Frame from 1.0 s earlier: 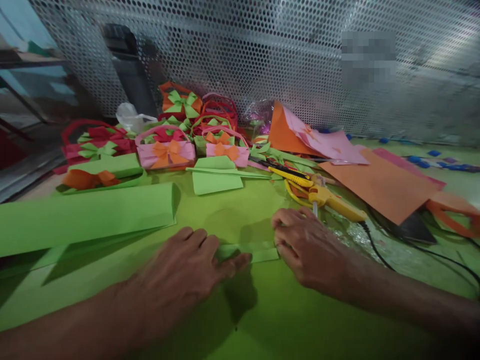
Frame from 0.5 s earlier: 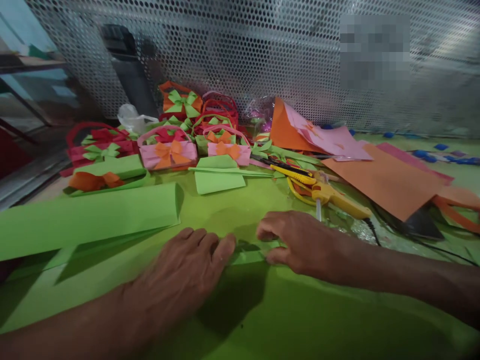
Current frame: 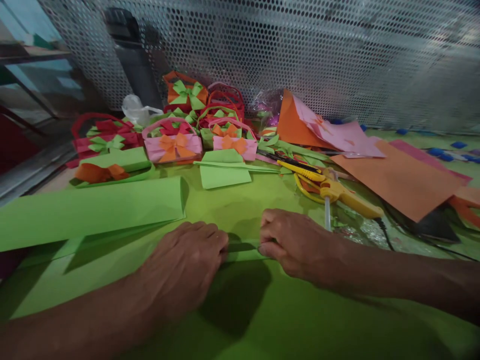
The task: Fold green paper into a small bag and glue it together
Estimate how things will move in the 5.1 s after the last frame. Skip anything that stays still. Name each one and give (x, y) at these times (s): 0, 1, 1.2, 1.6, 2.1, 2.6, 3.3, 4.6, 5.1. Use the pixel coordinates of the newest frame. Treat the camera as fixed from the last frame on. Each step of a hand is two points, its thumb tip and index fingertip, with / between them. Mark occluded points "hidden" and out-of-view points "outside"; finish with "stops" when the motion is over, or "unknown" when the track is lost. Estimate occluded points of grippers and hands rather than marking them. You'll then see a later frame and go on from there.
narrow folded green paper strip: (237, 253) (241, 251) (236, 246) (237, 246) (238, 244) (242, 246) (242, 249) (255, 243) (236, 245)
left hand: (216, 248)/(217, 261) (219, 250)/(221, 255) (215, 258)/(253, 247) (217, 255)/(254, 250) (218, 256)/(251, 246) (219, 250)/(235, 257) (218, 258)/(230, 260) (244, 248)/(256, 240) (211, 252)/(209, 261)
right hand: (265, 247)/(279, 258) (270, 248)/(279, 256) (272, 247)/(280, 256) (284, 246)/(289, 255) (296, 228)/(297, 236) (264, 244)/(269, 250) (255, 249)/(273, 246) (273, 246)/(266, 241) (267, 246)/(266, 251)

